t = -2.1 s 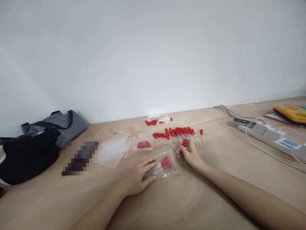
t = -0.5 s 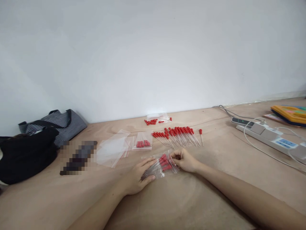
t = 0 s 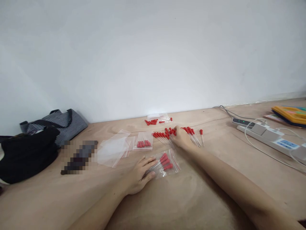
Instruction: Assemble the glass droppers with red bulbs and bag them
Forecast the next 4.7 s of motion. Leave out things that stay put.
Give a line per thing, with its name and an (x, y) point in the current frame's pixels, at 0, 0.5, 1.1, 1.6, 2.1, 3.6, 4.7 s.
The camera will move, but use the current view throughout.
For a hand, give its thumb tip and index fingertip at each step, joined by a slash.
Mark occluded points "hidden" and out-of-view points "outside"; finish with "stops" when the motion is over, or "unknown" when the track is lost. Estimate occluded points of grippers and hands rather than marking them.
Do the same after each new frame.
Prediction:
clear zip bag: (162, 165) (162, 165) (161, 165) (161, 164) (161, 163) (162, 165) (161, 158)
glass dropper with red bulb: (174, 134) (170, 130) (185, 148) (181, 152) (170, 163) hidden hidden
left hand: (154, 174)/(160, 162) (155, 177)/(160, 162) (155, 176)/(159, 160) (155, 177)/(158, 160) (155, 177)/(159, 160) (154, 179)/(161, 165) (162, 182)/(164, 170)
right hand: (175, 135)/(174, 132) (173, 133)/(172, 125) (184, 147)/(187, 141) (181, 149)/(187, 145) (175, 163)/(175, 160) (178, 155)/(173, 151) (176, 169)/(170, 165)

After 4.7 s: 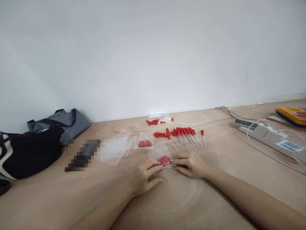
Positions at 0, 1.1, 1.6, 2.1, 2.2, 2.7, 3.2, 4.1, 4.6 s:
clear zip bag: (162, 158) (161, 155) (159, 154) (160, 156) (160, 156) (162, 159) (159, 160) (146, 134) (146, 134)
clear zip bag: hidden hidden hidden hidden hidden hidden hidden (120, 145) (143, 153)
left hand: (162, 181)/(165, 169) (161, 165)/(163, 167) (163, 166)/(163, 168) (153, 166)/(151, 169) (153, 165)/(148, 172) (155, 158)/(152, 153) (157, 164)/(157, 160) (128, 149)/(128, 144) (144, 158)/(147, 156)
right hand: (177, 169)/(170, 164) (169, 164)/(172, 167) (169, 165)/(171, 168) (170, 164)/(173, 167) (170, 164)/(173, 167) (174, 165)/(175, 168) (175, 182)/(174, 174) (174, 170)/(174, 170) (174, 166)/(175, 167)

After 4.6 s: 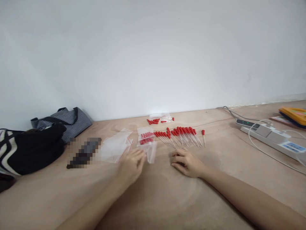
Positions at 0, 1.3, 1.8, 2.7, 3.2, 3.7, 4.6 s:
clear zip bag: (143, 152) (156, 165) (156, 162) (157, 163) (157, 162) (157, 162) (163, 164)
glass dropper with red bulb: hidden hidden hidden (178, 131) (182, 142) (170, 154) (165, 166)
left hand: (144, 157)/(147, 155) (166, 177)/(164, 156) (161, 171)/(163, 155) (162, 171)/(164, 156) (162, 172)/(164, 156) (162, 171)/(163, 155) (158, 177)/(161, 162)
right hand: (174, 165)/(174, 166) (175, 183)/(163, 165) (176, 180)/(163, 160) (180, 133)/(181, 128) (180, 139)/(185, 126) (171, 154)/(173, 152) (172, 163)/(174, 163)

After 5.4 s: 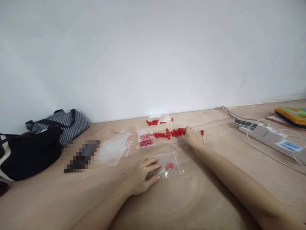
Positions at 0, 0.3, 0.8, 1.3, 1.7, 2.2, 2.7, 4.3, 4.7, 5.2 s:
glass dropper with red bulb: (185, 134) (182, 131) (185, 147) (168, 163) (164, 165) hidden hidden hidden hidden hidden
glass dropper with red bulb: hidden hidden hidden hidden hidden (189, 133) (187, 137) (163, 162) (163, 164) hidden
left hand: (159, 178)/(162, 165) (159, 178)/(162, 165) (159, 178)/(162, 163) (159, 178)/(161, 159) (159, 178)/(162, 159) (160, 178)/(162, 162) unknown
right hand: (184, 135)/(184, 132) (184, 135)/(184, 125) (185, 144)/(187, 139) (173, 157)/(176, 156) (172, 159)/(170, 161) (188, 134)/(188, 132) (186, 134)/(188, 124) (167, 156)/(170, 163) (166, 162)/(175, 167) (192, 136)/(191, 133)

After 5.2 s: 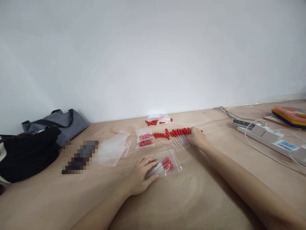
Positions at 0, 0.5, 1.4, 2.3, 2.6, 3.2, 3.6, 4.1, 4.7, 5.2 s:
glass dropper with red bulb: (192, 134) (188, 139) (169, 154) (162, 160) (161, 161) hidden hidden hidden hidden hidden
glass dropper with red bulb: hidden hidden hidden hidden hidden (182, 135) (180, 133) (182, 145) (170, 152) (166, 153)
right hand: (191, 136)/(191, 133) (187, 136)/(189, 126) (170, 151)/(173, 153) unknown

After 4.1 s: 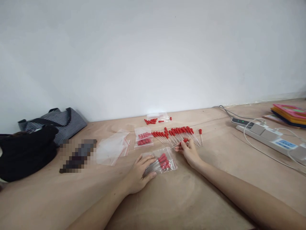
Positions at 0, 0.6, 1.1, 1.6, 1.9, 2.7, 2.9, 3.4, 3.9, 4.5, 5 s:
glass dropper with red bulb: (181, 144) (169, 150) (164, 152) (160, 155) (158, 156) hidden hidden hidden hidden hidden hidden
left hand: (154, 173)/(158, 160) (154, 174)/(159, 162) (154, 173)/(157, 158) (154, 172)/(154, 156) (154, 172)/(155, 156) (152, 170)/(159, 162) (147, 166)/(158, 163) (152, 166)/(150, 165) (157, 175)/(153, 172) (155, 167)/(152, 172) (156, 169)/(153, 173)
right hand: (180, 140)/(184, 139) (168, 146)/(171, 148) (165, 148)/(165, 152) (166, 150)/(167, 148) (164, 150)/(165, 149) (172, 151)/(168, 151) (179, 155)/(169, 152) (173, 164)/(166, 163) (172, 166)/(169, 164) (167, 163)/(164, 160) (160, 165)/(160, 162)

